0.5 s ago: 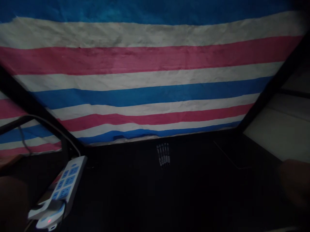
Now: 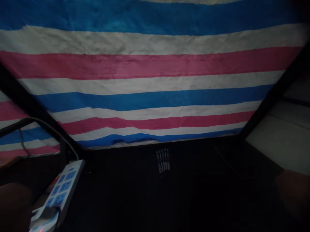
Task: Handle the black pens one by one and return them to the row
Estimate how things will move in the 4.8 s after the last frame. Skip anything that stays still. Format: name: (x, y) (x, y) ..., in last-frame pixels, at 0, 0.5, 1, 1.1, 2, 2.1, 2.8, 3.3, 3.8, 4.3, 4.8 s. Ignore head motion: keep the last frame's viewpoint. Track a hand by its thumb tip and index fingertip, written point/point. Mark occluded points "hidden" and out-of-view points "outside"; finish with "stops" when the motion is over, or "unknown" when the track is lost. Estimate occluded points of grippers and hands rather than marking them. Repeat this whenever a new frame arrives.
black pen: (158, 163) (158, 163) (158, 163) (158, 163) (167, 155) (167, 155) (161, 154) (166, 156) (161, 164) stops

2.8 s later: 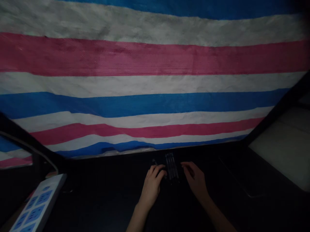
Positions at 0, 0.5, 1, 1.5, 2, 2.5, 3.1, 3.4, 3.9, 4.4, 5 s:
black pen: (159, 169) (165, 174) (159, 184) (160, 186) (160, 187) (161, 186) (161, 186) (157, 188) (158, 189) (162, 188) (161, 189)
left hand: (157, 179)/(169, 176) (162, 176)/(166, 166) (157, 170)/(161, 167) (158, 173)/(159, 172) (159, 172)/(159, 171) (159, 171)/(158, 170) (159, 171)/(158, 170) (149, 165)/(149, 165) (150, 166)/(150, 165) (160, 174)/(157, 172) (159, 175)/(157, 174)
right hand: (183, 166)/(181, 166) (168, 182)/(165, 193) (163, 193)/(157, 202) (157, 204)/(163, 206) (164, 197)/(158, 202) (164, 198)/(159, 203) (162, 201)/(159, 208) (161, 214)/(164, 215) (161, 218)/(163, 216) (161, 207)/(165, 209) (165, 194)/(162, 209)

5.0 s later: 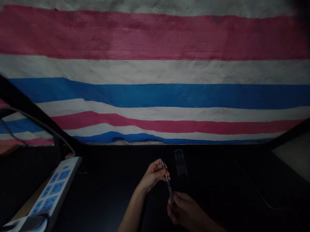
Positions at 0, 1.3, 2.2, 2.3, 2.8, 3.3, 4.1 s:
black pen: (168, 182) (168, 179) (166, 176) (166, 176) (165, 174) (166, 175) (167, 170)
left hand: (168, 171)/(166, 169) (169, 170)/(164, 168) (165, 162)/(161, 152) (165, 162)/(161, 155) (164, 161)/(159, 152) (165, 162)/(160, 155) (162, 174)/(172, 168)
right hand: (173, 190)/(169, 203) (171, 191)/(168, 195) (176, 187)/(174, 197) (176, 188)/(176, 199) (176, 202)/(175, 210) (176, 208)/(175, 215) (179, 186)/(172, 182)

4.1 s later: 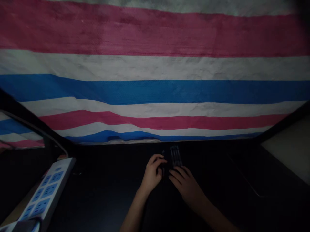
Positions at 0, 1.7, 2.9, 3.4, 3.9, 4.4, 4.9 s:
black pen: (163, 166) (169, 162) stops
black pen: (173, 159) (172, 175) (167, 177) stops
left hand: (158, 170)/(168, 164) (162, 156)/(166, 162) (164, 161)/(167, 163) (162, 159)/(166, 161) stops

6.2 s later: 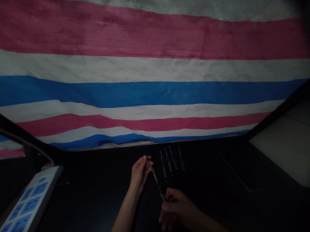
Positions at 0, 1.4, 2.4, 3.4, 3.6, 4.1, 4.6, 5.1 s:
black pen: (157, 182) (160, 181) (159, 178) (159, 178) (160, 178) (159, 179) (160, 175) (159, 176)
left hand: (147, 156)/(150, 157) (158, 164)/(156, 169) (157, 163)/(157, 166) (157, 163)/(156, 167) (157, 163)/(156, 167) (155, 165)/(157, 166) (158, 164)/(156, 153) (159, 164)/(156, 155)
right hand: (161, 204)/(165, 200) (161, 199)/(166, 198) (165, 187)/(165, 195) (164, 187)/(163, 199) (165, 186)/(161, 197) (166, 188)/(164, 200) (167, 184)/(166, 197) (170, 186)/(170, 195)

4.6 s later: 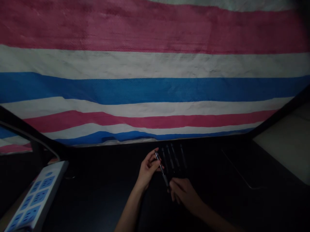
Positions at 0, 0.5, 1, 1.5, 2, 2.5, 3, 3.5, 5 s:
black pen: (163, 171) (162, 173) (162, 172) (160, 168) (162, 164) stops
black pen: (170, 158) (170, 158) (170, 158) (170, 158) (170, 158) (170, 158) (168, 158) (168, 160) (161, 177)
left hand: (161, 161)/(158, 150) (162, 161)/(158, 152) (161, 161)/(158, 153) (160, 159)/(156, 148) (171, 182)/(172, 165) (167, 179)/(171, 169) (155, 167)/(162, 159) (157, 166)/(163, 160) (155, 162)/(159, 165)
right hand: (169, 181)/(168, 193) (172, 182)/(172, 191) (173, 182)/(174, 191) (173, 183)/(175, 192) (176, 183)/(170, 181) (176, 183)/(168, 177) (175, 181)/(165, 173) (178, 180)/(168, 173) (166, 188)/(164, 188)

